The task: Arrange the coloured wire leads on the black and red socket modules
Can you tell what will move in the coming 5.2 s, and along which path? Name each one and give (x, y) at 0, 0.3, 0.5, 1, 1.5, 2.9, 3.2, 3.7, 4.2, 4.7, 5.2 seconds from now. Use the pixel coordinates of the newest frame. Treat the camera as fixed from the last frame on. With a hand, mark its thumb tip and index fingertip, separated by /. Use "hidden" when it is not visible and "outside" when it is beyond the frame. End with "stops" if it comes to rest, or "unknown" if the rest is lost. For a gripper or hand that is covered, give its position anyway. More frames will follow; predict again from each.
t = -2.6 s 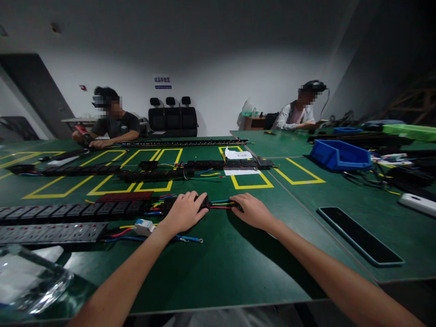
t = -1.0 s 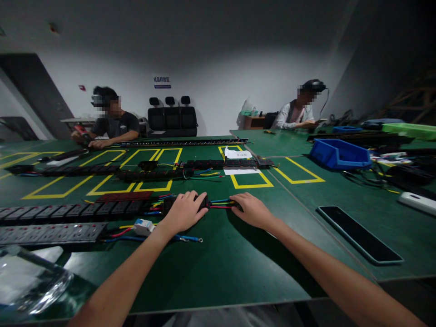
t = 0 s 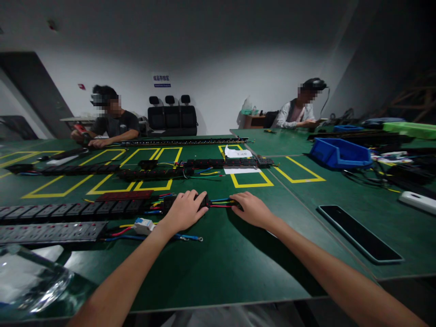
right hand: (233, 207)/(229, 199) (233, 206)/(229, 199) (233, 206)/(229, 198) (233, 206)/(229, 199) (233, 206)/(229, 199) (239, 202)/(239, 203) (238, 201)/(238, 204) (239, 195)/(235, 196) (237, 200)/(243, 207) (236, 207)/(239, 207) (238, 195)/(239, 198)

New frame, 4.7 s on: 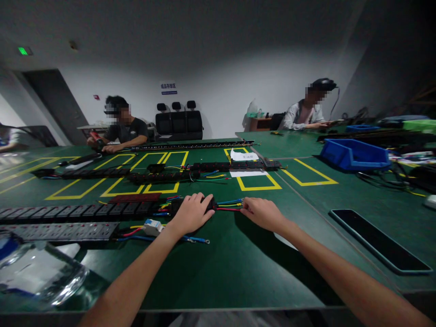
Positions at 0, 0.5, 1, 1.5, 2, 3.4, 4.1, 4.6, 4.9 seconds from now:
right hand: (243, 209)/(246, 209) (245, 197)/(246, 201) (241, 206)/(241, 210) (240, 212)/(235, 205) (240, 213)/(235, 206) (239, 212)/(235, 206) (244, 205)/(245, 206) (241, 203)/(242, 197) (243, 203)/(243, 196)

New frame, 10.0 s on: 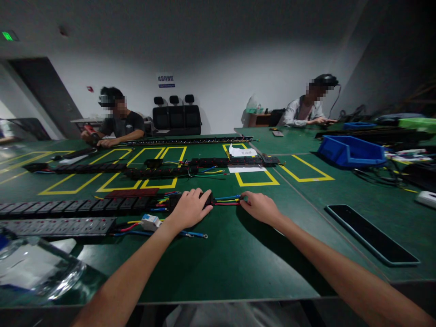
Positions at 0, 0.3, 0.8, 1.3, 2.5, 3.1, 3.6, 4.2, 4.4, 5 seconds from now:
right hand: (242, 200)/(242, 198) (239, 195)/(236, 188) (243, 195)/(240, 191) (242, 200)/(239, 196) stops

